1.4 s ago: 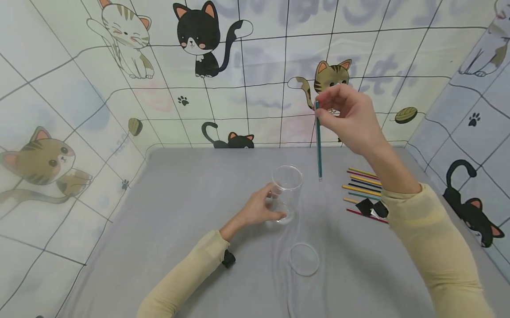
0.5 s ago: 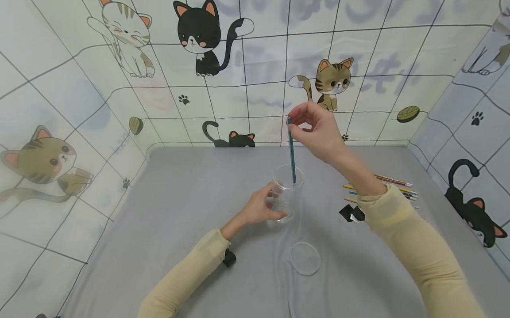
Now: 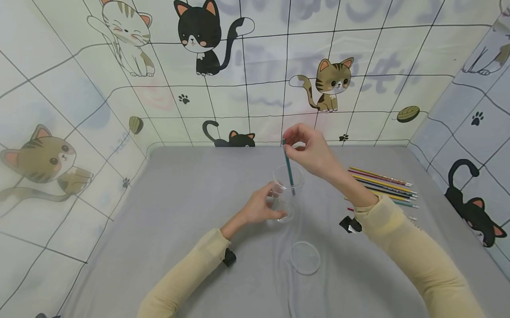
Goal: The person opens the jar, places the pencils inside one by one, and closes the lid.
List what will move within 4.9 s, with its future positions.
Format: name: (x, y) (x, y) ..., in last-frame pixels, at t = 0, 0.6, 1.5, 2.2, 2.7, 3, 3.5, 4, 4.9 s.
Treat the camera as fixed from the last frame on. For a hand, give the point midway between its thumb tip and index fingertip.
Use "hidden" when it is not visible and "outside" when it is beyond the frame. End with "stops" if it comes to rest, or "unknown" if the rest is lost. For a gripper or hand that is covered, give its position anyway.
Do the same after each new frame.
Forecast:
dark teal pencil: (288, 169) (288, 180) (285, 193) stops
right hand: (289, 143) (285, 158) (284, 164) (300, 157) (307, 158) (315, 159) (333, 168) (340, 175) (353, 186)

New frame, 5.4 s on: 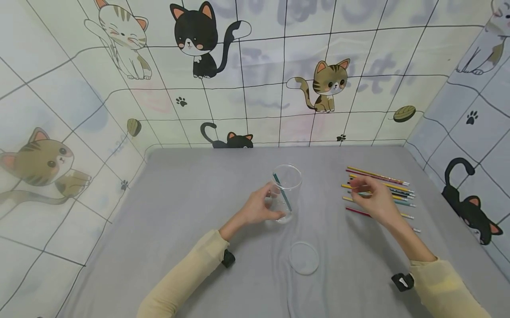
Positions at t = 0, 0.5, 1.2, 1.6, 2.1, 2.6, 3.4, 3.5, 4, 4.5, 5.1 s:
red pencil: (368, 216) (368, 216) (368, 216) (368, 216) (368, 216) (368, 216) (368, 216) (368, 216) (368, 216) (382, 223) (383, 223)
right hand: (355, 190) (358, 194) (359, 199) (359, 201) (358, 204) (357, 205) stops

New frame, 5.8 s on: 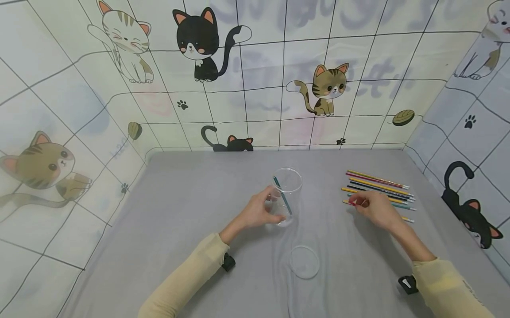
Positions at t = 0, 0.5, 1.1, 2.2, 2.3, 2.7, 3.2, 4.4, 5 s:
red pencil: (382, 222) (380, 217) (371, 204) (346, 176) (345, 175) (333, 166) (321, 156) (294, 141) (288, 152)
right hand: (356, 206) (356, 196) (349, 181) (329, 150) (327, 148) (318, 139) (311, 127) (292, 109) (285, 123)

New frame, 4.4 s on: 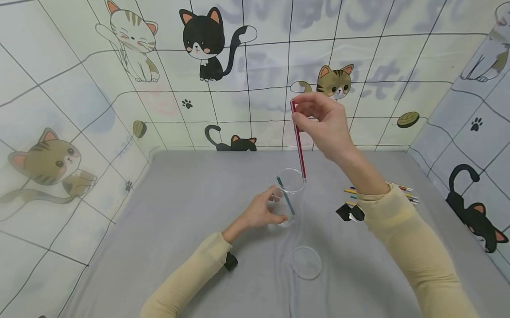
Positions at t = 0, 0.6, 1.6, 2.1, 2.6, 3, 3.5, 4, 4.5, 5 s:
red pencil: (299, 141) (292, 152) (289, 172) (285, 177) (293, 195) stops
right hand: (297, 109) (290, 122) (285, 145) (284, 151) (288, 148) (295, 148) (308, 150) (317, 156) (330, 164) (340, 172)

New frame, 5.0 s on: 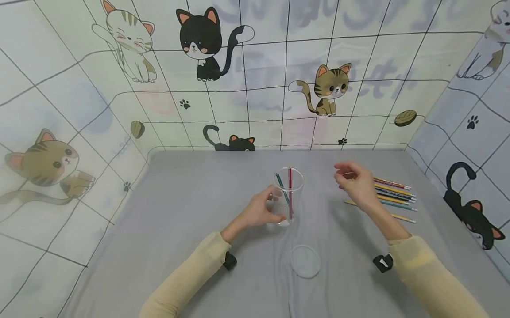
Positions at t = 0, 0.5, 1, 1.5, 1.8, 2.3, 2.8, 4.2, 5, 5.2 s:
right hand: (338, 171) (350, 179) (355, 184) (359, 188) (360, 191) (360, 193) (358, 195) (354, 201) stops

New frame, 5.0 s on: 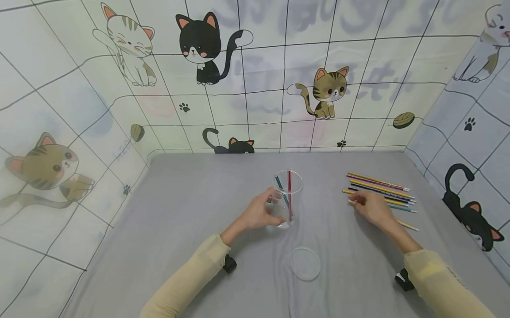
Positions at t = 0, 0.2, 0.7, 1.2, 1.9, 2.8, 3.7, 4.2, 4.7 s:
yellow pencil: (383, 216) (383, 216) (376, 211) (369, 205) (362, 198) (350, 181) (337, 170) (327, 161) (320, 154)
right hand: (356, 204) (356, 201) (357, 192) (356, 181) (356, 169) (348, 151) (336, 138) (328, 128) (324, 120)

